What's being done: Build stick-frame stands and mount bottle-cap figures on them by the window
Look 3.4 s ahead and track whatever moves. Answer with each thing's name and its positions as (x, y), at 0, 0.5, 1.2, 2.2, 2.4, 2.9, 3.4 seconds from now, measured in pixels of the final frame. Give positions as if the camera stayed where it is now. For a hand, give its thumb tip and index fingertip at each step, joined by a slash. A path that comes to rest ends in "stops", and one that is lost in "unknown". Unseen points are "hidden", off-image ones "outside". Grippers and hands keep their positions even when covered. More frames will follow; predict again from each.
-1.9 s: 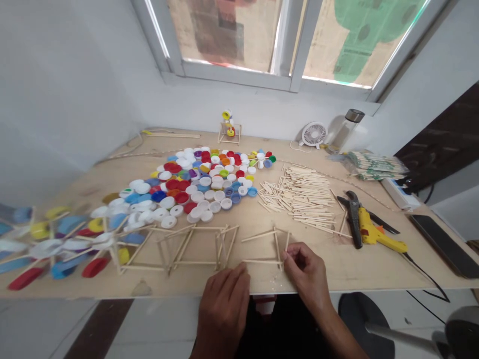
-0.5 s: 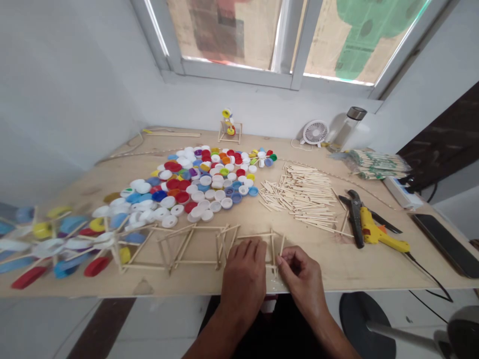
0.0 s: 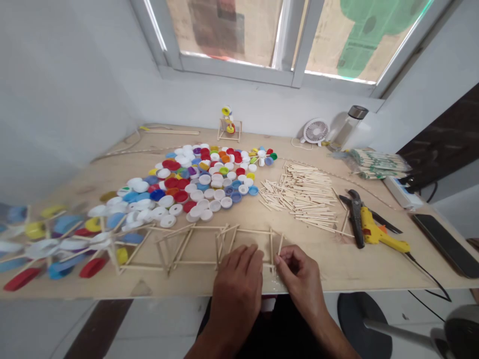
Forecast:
left hand: (257, 267)/(264, 256) (245, 292)/(254, 282) (240, 295)/(250, 284) (237, 299)/(243, 289) (235, 307)/(242, 299) (223, 294)/(226, 285) (225, 287)/(226, 293)

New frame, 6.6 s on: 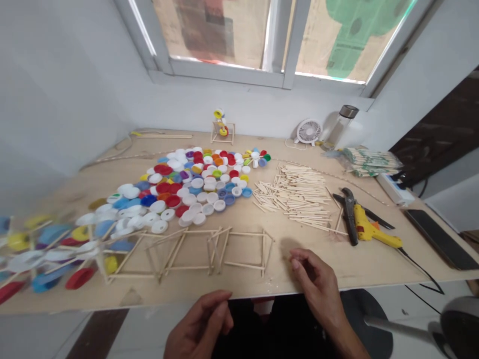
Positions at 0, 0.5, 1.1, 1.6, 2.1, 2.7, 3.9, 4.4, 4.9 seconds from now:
yellow hot glue gun: (369, 228) (366, 222) (364, 224) (365, 223) (355, 240) (329, 284) (279, 294) (290, 294) (316, 271)
right hand: (296, 260)/(290, 255) (366, 233)/(365, 225) (373, 238)/(368, 223) (373, 237)/(370, 223) unknown

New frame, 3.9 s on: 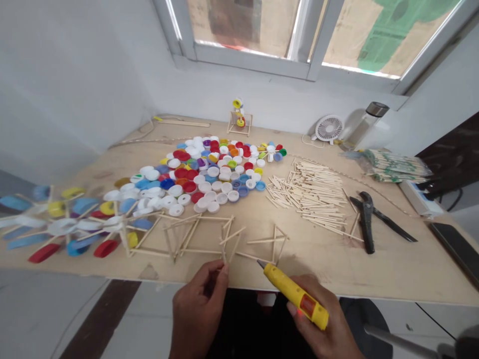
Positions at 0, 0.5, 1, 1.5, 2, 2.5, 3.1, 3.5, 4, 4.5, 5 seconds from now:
yellow hot glue gun: (293, 293) (306, 295) (333, 275) (327, 274) (323, 269) (321, 258) (308, 255) (299, 254) stops
wooden stick triangle: (231, 243) (234, 245) (239, 237) (230, 232) (225, 230) stops
left hand: (226, 268)/(226, 269) (229, 272)/(227, 271) (233, 258)/(232, 259) (229, 253)/(228, 256) (223, 252)/(222, 254) (228, 263)/(227, 260) (270, 271)/(277, 256) (270, 264)/(275, 255) stops
right hand: (292, 309)/(284, 294) (303, 311)/(295, 293) (324, 290)/(318, 274) (320, 285)/(313, 274) (316, 282)/(313, 270) (318, 271)/(312, 258) (306, 265)/(300, 256) (301, 267)/(296, 253) stops

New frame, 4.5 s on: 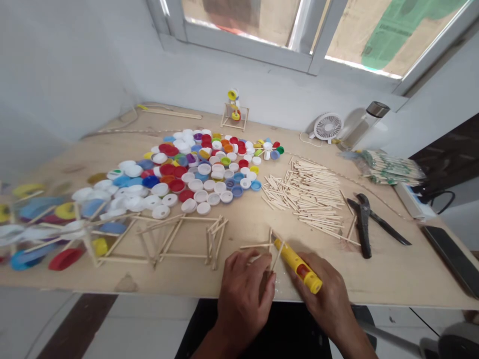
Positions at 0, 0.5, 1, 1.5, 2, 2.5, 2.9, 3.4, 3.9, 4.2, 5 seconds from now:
yellow hot glue gun: (296, 264) (295, 264) (295, 265) (295, 264) (299, 271) (358, 275) (394, 241) (375, 231) (383, 239) stops
right hand: (297, 274)/(294, 259) (297, 274)/(293, 259) (299, 274)/(295, 259) (299, 272)/(293, 259) (302, 279)/(295, 266) (352, 283)/(349, 268) (393, 248)/(395, 237) (376, 245)/(380, 226) (316, 266)/(311, 257) (288, 254)/(288, 256) (278, 239)/(278, 244)

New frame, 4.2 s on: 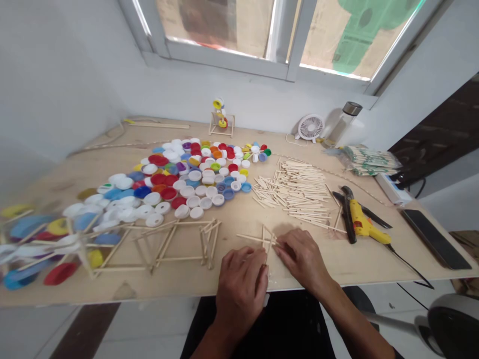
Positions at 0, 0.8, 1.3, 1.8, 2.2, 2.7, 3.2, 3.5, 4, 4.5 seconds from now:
left hand: (263, 266)/(268, 255) (262, 266)/(269, 256) (262, 266)/(268, 257) (262, 266)/(269, 257) (263, 266)/(269, 256) (262, 267)/(268, 257) (262, 266)/(268, 257) (262, 266)/(268, 257) (253, 268)/(261, 254) (249, 256)/(257, 242)
right hand: (279, 246)/(279, 248) (269, 233)/(270, 239) (269, 231)/(270, 237) (269, 229)/(270, 236) (271, 232)/(269, 236) (269, 231)/(269, 237) (269, 230)/(269, 237) (271, 233)/(272, 238) (281, 243)/(277, 244) (282, 244)/(277, 244)

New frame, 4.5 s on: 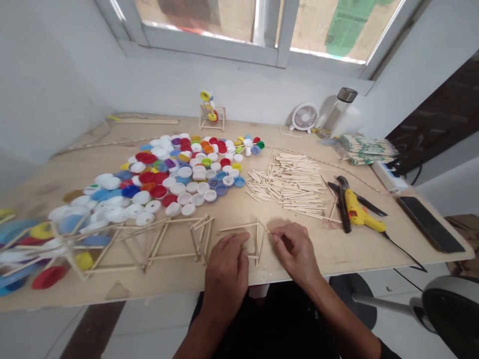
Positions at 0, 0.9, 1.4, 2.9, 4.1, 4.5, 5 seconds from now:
left hand: (242, 251)/(249, 237) (243, 245)/(250, 235) (242, 260)/(250, 245) (250, 269)/(254, 259) (254, 264)/(260, 256) (258, 264)/(263, 254) (253, 252)/(256, 240)
right hand: (275, 237)/(271, 237) (272, 246)/(266, 247) (271, 245)/(266, 247) (262, 258)/(263, 262) (264, 251)/(267, 260) (268, 252)/(271, 260) (268, 252)/(272, 259)

